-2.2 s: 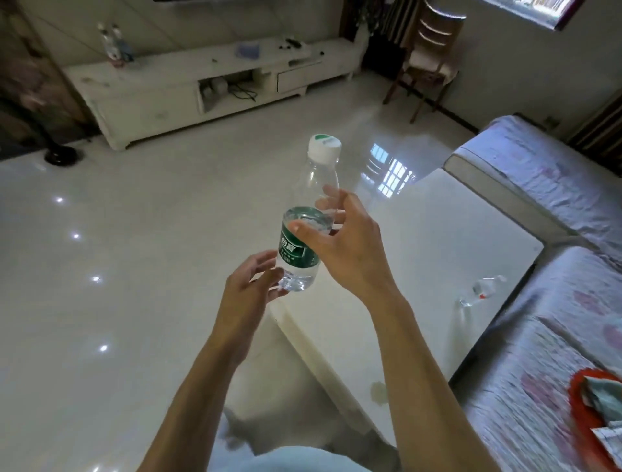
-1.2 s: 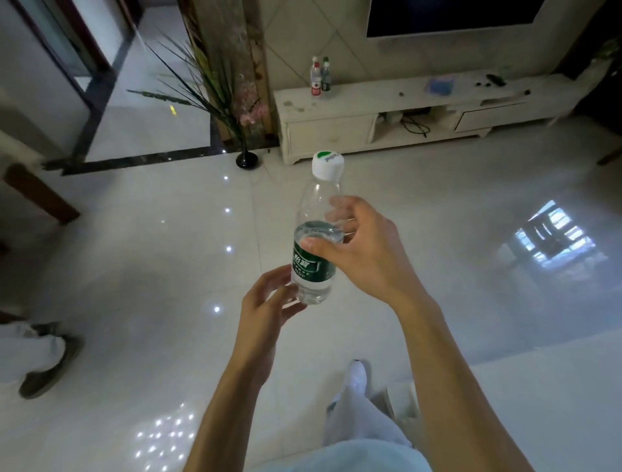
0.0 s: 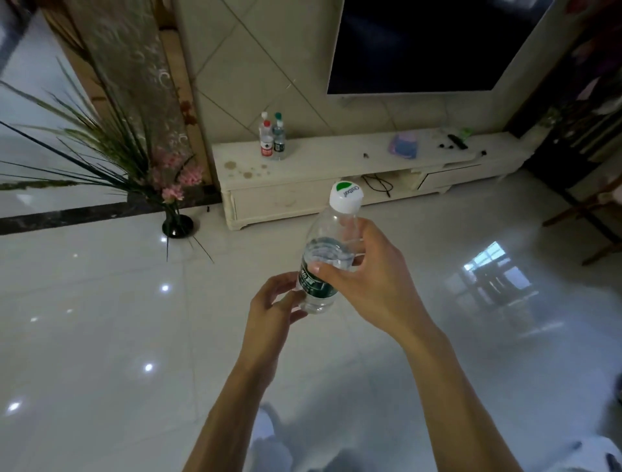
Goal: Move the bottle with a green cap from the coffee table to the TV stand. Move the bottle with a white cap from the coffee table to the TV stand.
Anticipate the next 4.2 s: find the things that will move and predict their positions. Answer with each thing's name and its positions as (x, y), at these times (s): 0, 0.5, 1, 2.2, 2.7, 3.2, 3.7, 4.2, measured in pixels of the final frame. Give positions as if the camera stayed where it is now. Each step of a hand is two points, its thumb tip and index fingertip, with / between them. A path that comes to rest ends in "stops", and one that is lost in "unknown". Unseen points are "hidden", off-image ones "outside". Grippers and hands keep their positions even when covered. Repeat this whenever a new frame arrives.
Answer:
green-label water bottle with green-and-white cap: (328, 251) (269, 165) (282, 82) (269, 117) (268, 146) (270, 147) (269, 118) hidden
left hand: (302, 291)/(306, 277) (258, 198)/(258, 192) (276, 107)/(273, 107) (259, 126)/(261, 128) (263, 155)/(263, 154) (264, 155)/(265, 155) (256, 119)/(261, 121) (284, 71)/(284, 77)
right hand: (310, 264)/(340, 216) (251, 164)/(273, 133) (271, 76)/(285, 57) (262, 114)/(270, 110) (261, 143)/(270, 139) (264, 142)/(272, 140) (285, 119)/(288, 120) (304, 83)/(306, 88)

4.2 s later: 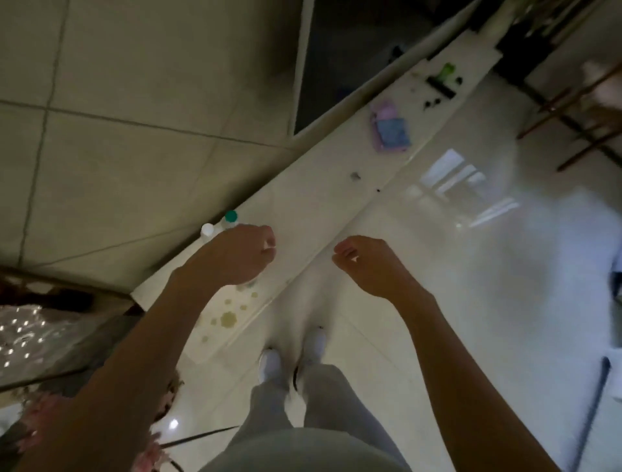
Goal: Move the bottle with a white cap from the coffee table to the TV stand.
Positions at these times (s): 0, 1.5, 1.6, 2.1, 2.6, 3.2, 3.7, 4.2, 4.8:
left hand: (275, 245)/(274, 244) outside outside outside outside unknown
right hand: (334, 255)/(335, 252) outside outside outside unknown

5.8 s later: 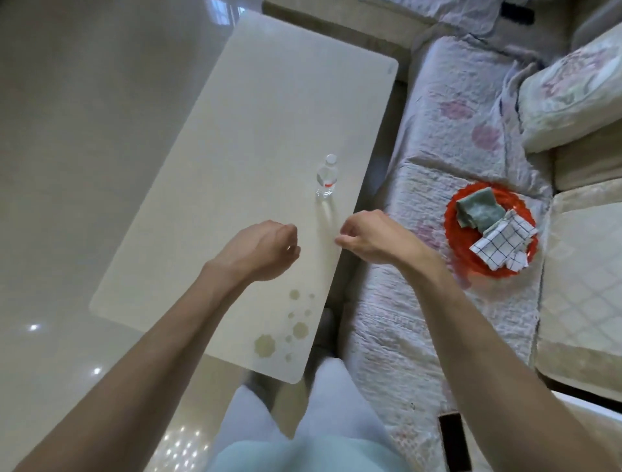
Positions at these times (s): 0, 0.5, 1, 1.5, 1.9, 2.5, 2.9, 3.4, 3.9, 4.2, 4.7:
clear water bottle with white cap: (328, 176) (328, 176) (328, 176) (309, 201) (171, 234) outside outside outside outside outside outside
left hand: (295, 241)/(287, 244) (315, 206)/(315, 205) (304, 231)/(305, 233) (281, 228)/(283, 229) (169, 263)/(188, 260) outside outside outside outside outside outside
right hand: (339, 237)/(353, 245) (331, 195)/(346, 178) (321, 183)/(337, 175) (305, 215)/(318, 199) (162, 267)/(184, 221) outside unknown

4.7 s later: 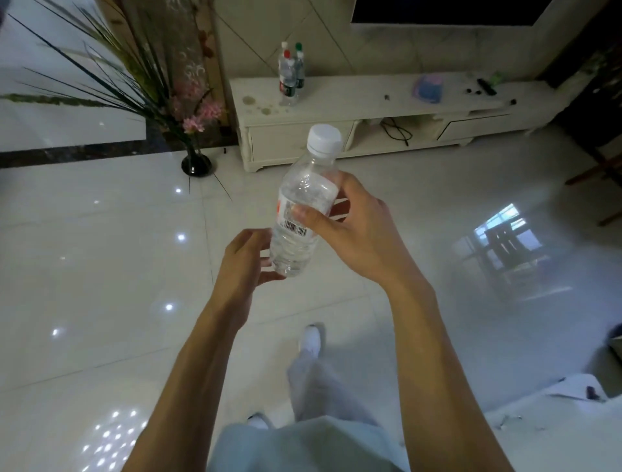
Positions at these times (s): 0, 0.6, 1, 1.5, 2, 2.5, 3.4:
clear water bottle with white cap: (304, 203) (304, 58) (276, 16) (281, 6) (317, 10) (318, 64) (305, 79)
left hand: (268, 233)/(278, 233) (282, 90)/(286, 94) (255, 38)/(262, 45) (261, 20)/(267, 27) (300, 27)/(304, 30) (309, 76)/(311, 82) (302, 88)/(303, 88)
right hand: (294, 205)/(315, 173) (302, 41)/(311, 34) outside outside outside (311, 50)/(318, 53) (300, 78)/(308, 72)

